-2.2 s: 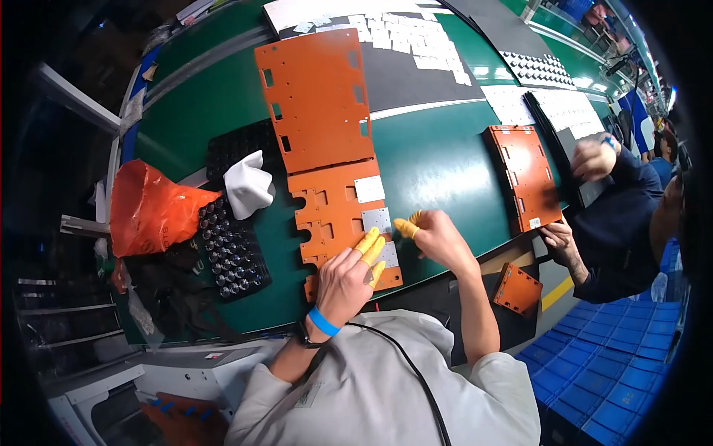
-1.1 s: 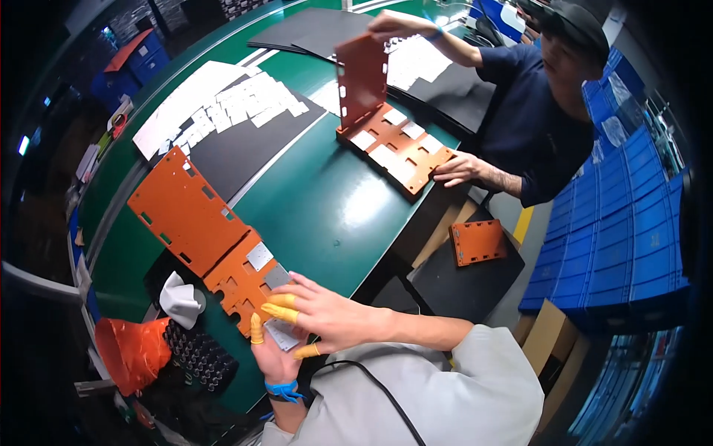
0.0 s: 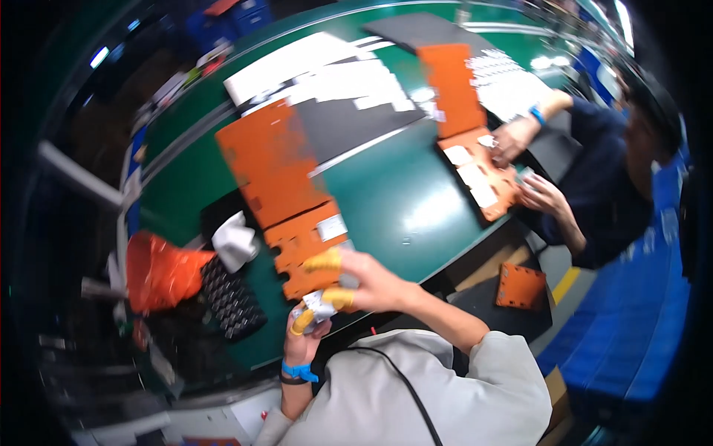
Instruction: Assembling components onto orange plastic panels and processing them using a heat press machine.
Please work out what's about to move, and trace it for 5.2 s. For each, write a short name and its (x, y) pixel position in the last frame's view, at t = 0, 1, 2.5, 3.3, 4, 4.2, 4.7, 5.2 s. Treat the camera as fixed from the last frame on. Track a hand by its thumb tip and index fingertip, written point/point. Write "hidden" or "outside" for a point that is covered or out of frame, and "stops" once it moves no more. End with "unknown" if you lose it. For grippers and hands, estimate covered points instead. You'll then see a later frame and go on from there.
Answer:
small square metal plate: (317, 304) (303, 339) (318, 322) (343, 287) (344, 288) (342, 286) (337, 295) (291, 256)
small black component: hidden hidden hidden (362, 274) (351, 282) (349, 281) (335, 291) hidden
left hand: (299, 308)/(319, 298) (282, 351)/(311, 318) (298, 322)/(312, 308) (354, 301)/(334, 259) (358, 297)/(335, 271) (359, 296)/(334, 272) (336, 302)/(332, 282) (284, 264)/(279, 258)
right hand: (324, 296)/(310, 264) (225, 256)/(226, 255) (257, 283)/(255, 269) (367, 281)/(358, 262) (359, 285)/(354, 274) (357, 287)/(354, 278) (351, 301)/(348, 285) (350, 279)/(342, 265)

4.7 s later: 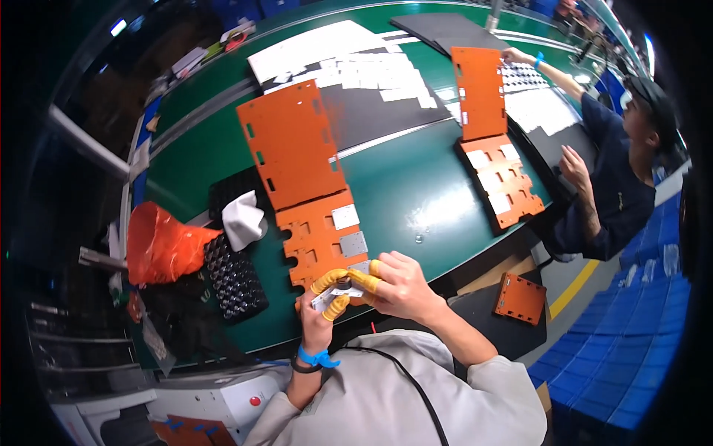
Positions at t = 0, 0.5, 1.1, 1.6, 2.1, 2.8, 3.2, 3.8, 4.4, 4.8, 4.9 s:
small square metal plate: (348, 288) (302, 242) (291, 231) stops
small square metal plate: hidden hidden hidden hidden hidden hidden (332, 302) (296, 324) (246, 347) (239, 339) (238, 333)
left hand: (344, 294)/(341, 273) (292, 250)/(287, 243) (283, 236)/(277, 236) (282, 234)/(277, 237) (286, 233)/(279, 236) (266, 251)/(283, 240) (320, 269)/(342, 260) (291, 314)/(308, 298) (243, 350)/(245, 325) (239, 350)/(237, 317) (241, 347)/(234, 312)
right hand: (359, 295)/(358, 278) (359, 272)/(353, 257) (355, 282)/(350, 268) (587, 166)/(567, 121) (599, 261)/(611, 200) (500, 188)/(483, 179) (336, 312)/(326, 281) (306, 339)/(287, 309) (251, 309)/(259, 293) (249, 307)/(257, 294) (254, 300)/(260, 286)

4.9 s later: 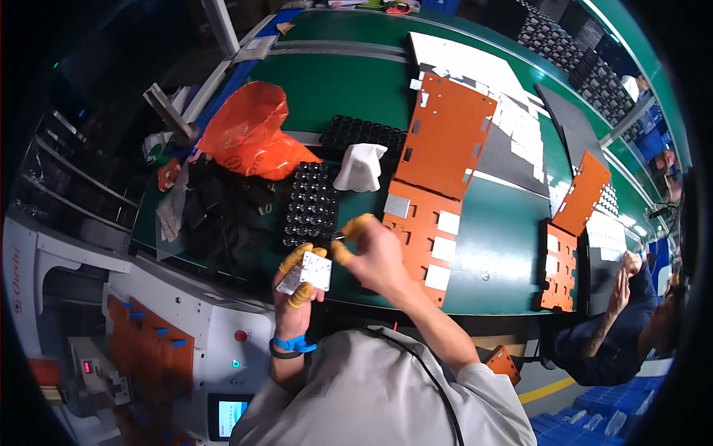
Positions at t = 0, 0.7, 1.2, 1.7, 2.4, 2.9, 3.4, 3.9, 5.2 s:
small square metal plate: (315, 271) (368, 270) (384, 279) (385, 264) (407, 263) (384, 233) stops
small square metal plate: (290, 283) (335, 303) (351, 305) (351, 276) (373, 267) hidden hidden hidden hidden
small black component: (338, 236) (375, 261) (386, 265) (386, 258) hidden hidden hidden hidden hidden
left hand: (305, 286)/(305, 246) (378, 289)/(358, 255) (383, 289)/(374, 261) (383, 271)/(374, 245) (399, 256)/(391, 252) (374, 232)/(364, 232) (373, 235)/(364, 229) (381, 290)/(369, 285) (348, 268)/(345, 285)
right hand: (334, 247)/(346, 236) (383, 265)/(380, 252) (386, 268)/(391, 262) (388, 285)/(401, 261) (423, 276)/(424, 256) (440, 278)/(442, 262) (437, 279)/(438, 263) (387, 265)/(387, 249) (346, 233)/(359, 223)

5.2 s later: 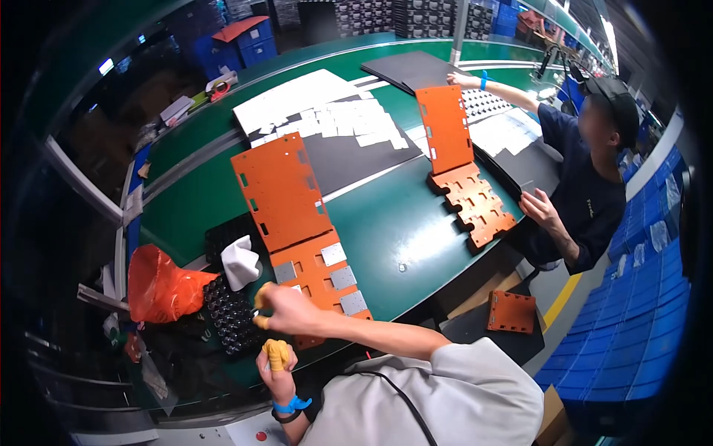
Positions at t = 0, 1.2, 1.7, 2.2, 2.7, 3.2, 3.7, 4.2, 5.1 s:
small square metal plate: hidden (321, 318) (324, 316) (323, 317) (331, 313) (341, 317) (349, 308) (338, 328) (301, 323)
small black component: (257, 313) (331, 305) (330, 307) (325, 310) (329, 307) (340, 313) (351, 308) (338, 324) hidden
left hand: (270, 345)/(282, 357) (262, 318)/(312, 281) (262, 322)/(307, 278) (274, 334)/(301, 278) (308, 328)/(305, 275) (323, 337)/(314, 277) (364, 314)/(349, 289) (348, 327)/(338, 318) (296, 323)/(285, 330)
right hand: (260, 318)/(265, 304) (339, 309)/(333, 299) (338, 309)/(337, 302) (332, 312)/(333, 306) (337, 309)/(338, 304) (347, 331)/(347, 312) (362, 319)/(362, 306) (349, 331)/(340, 311) (354, 321)/(343, 301)

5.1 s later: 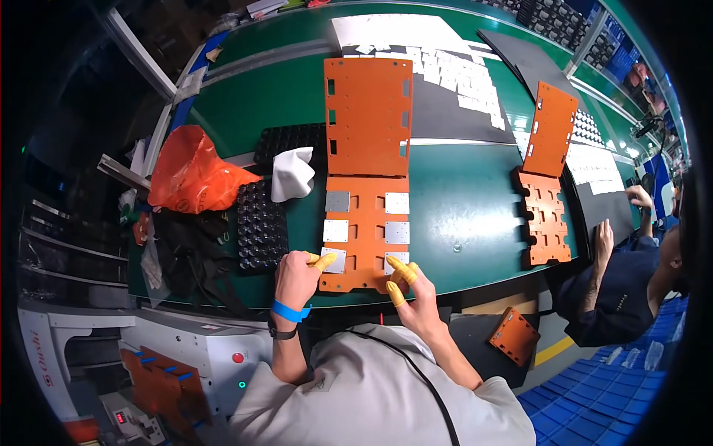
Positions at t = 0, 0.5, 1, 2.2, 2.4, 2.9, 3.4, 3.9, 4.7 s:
orange hinged fixture: (368, 186) (368, 186) (368, 186) (370, 191) (366, 216) (370, 229) (368, 231) (363, 231) (388, 236)
left hand: (328, 259)/(312, 261) (323, 263)/(310, 269) (324, 257)/(312, 261) (322, 256)/(310, 268) (320, 254)/(311, 265) (307, 260)/(305, 249) (312, 267)/(312, 265) (345, 293)/(321, 270) (378, 305)/(346, 296)
right hand: (391, 284)/(390, 259) (379, 279)/(381, 252) (383, 259)/(382, 235) (391, 152)/(403, 130) (384, 180)/(384, 166) (396, 247)/(386, 215) (393, 270)/(394, 238) (386, 299)/(400, 247) (456, 265)/(436, 241)

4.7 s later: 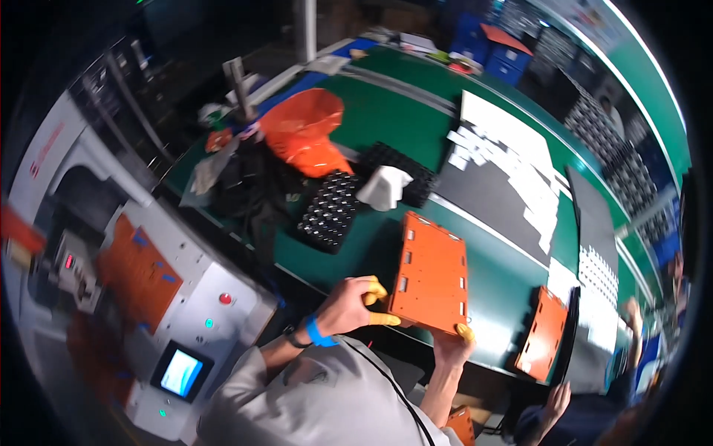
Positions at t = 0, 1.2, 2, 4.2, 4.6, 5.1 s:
orange hinged fixture: (431, 275) (110, 281) (108, 274) stops
orange hinged fixture: (98, 357) (98, 357) (98, 357) (86, 375) (78, 346) (300, 218)
left hand: (395, 322)/(373, 302) (132, 315)/(125, 310) (139, 309)/(119, 315) (89, 393)/(83, 383) (127, 416)/(101, 398) (192, 294)/(217, 264)
right hand: (464, 329)/(456, 304) (137, 251)/(133, 257) (195, 319)/(181, 311) (221, 316)/(196, 305) (217, 280)/(207, 269) (415, 286)/(400, 239)

